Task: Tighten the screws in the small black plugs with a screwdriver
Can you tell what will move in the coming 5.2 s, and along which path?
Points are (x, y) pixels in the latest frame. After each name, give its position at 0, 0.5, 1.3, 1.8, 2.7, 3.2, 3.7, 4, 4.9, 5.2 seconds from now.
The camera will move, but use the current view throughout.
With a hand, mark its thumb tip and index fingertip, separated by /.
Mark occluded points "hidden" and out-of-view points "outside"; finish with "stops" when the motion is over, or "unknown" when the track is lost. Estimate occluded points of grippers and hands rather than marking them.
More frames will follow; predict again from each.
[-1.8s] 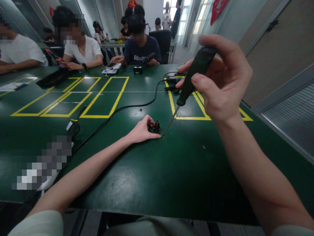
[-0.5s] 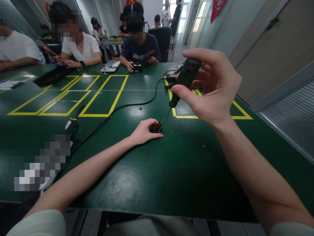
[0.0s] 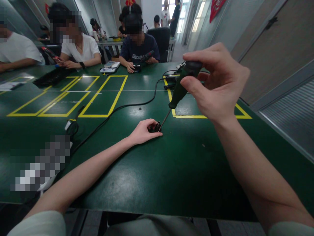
right hand: (179, 84)/(182, 58) (184, 78)/(184, 50) (188, 77)/(185, 56) (184, 80)/(184, 56) (191, 78)/(184, 55) (190, 78)/(182, 60) (182, 81)/(183, 55) (184, 83)/(185, 58) (181, 81)/(184, 52) (183, 80)/(186, 56)

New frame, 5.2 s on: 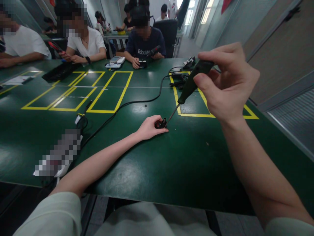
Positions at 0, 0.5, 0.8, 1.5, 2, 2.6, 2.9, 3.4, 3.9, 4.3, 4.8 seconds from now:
dark green handled screwdriver: (186, 93) (186, 91) (185, 92) (186, 93) (187, 91) (190, 92) (206, 91) (192, 92) (187, 92) (185, 94) (183, 92)
right hand: (194, 79)/(200, 55) (195, 78)/(198, 52) (196, 81)/(199, 52) (191, 83)/(202, 52) (197, 80)/(202, 52) (199, 84)/(203, 54) (206, 76)/(209, 47) (199, 81)/(212, 48) (190, 85)/(200, 58) (182, 90)/(191, 62) (186, 87)/(191, 47)

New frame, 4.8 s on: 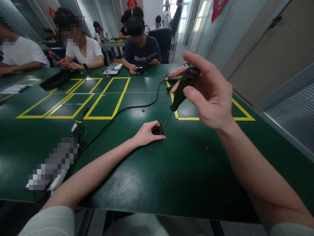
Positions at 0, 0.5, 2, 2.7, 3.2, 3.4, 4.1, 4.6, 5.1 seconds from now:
left hand: (166, 138)/(159, 132) (166, 138)/(159, 132) (163, 136)/(163, 126) (164, 136)/(162, 130) stops
right hand: (181, 93)/(183, 56) (177, 96)/(179, 67) (187, 89)/(198, 66) (188, 89)/(195, 64) (184, 89)/(192, 67) (190, 84)/(192, 63) (190, 87)/(194, 60) (187, 89)/(191, 64) (185, 89)/(194, 63)

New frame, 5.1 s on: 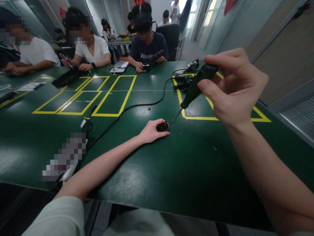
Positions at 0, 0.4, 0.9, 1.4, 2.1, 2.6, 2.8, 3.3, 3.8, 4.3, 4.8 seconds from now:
dark green handled screwdriver: (191, 96) (192, 95) (190, 94) (190, 94) (190, 94) (192, 96) (188, 95) (203, 91) (179, 126) (174, 127) (176, 126)
left hand: (170, 134)/(168, 129) (170, 134)/(168, 129) (170, 134)/(168, 129) (170, 134)/(168, 129) (170, 134)/(168, 129) (170, 134)/(168, 129) (171, 134)/(168, 129) (170, 132)/(169, 129) (169, 135)/(169, 128) (167, 131)/(169, 125) (168, 126)/(170, 122)
right hand: (197, 86)/(209, 57) (196, 88)/(205, 59) (196, 88)/(206, 57) (203, 86)/(208, 57) (198, 86)/(206, 56) (199, 87)/(201, 55) (193, 89)/(201, 48) (206, 85)/(221, 40) (170, 108)/(173, 106) (169, 114)/(172, 112) (169, 115)/(171, 112)

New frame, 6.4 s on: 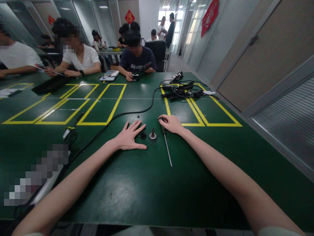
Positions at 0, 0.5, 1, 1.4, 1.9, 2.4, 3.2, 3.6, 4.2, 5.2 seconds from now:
small black plug: (143, 136) (148, 137) (141, 129) (105, 110) (99, 116) (98, 113) (95, 106) (96, 109) (97, 112) (97, 112)
round silver-rimmed plug part with black stem: (153, 135) (153, 136) (145, 128) (109, 110) (102, 116) (102, 116) (102, 116) (102, 116) hidden hidden
left hand: (148, 150)/(147, 126) (157, 149)/(156, 132) (150, 133)/(144, 130) (116, 112)/(110, 114) (110, 117)/(101, 119) unknown

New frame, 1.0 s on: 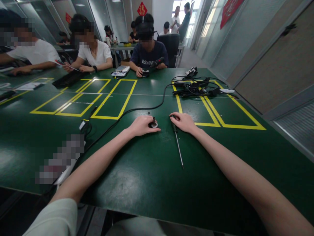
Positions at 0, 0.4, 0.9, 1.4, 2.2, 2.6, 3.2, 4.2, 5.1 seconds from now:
small black plug: (151, 125) (116, 104) (110, 110) (109, 107) (107, 100) (108, 102) (109, 105) (109, 106) (110, 109)
round silver-rimmed plug part with black stem: (155, 124) (120, 104) (113, 110) (113, 110) (113, 110) (113, 110) hidden hidden hidden
left hand: (160, 130)/(154, 126) (126, 107)/(120, 108) (120, 111)/(112, 113) unknown

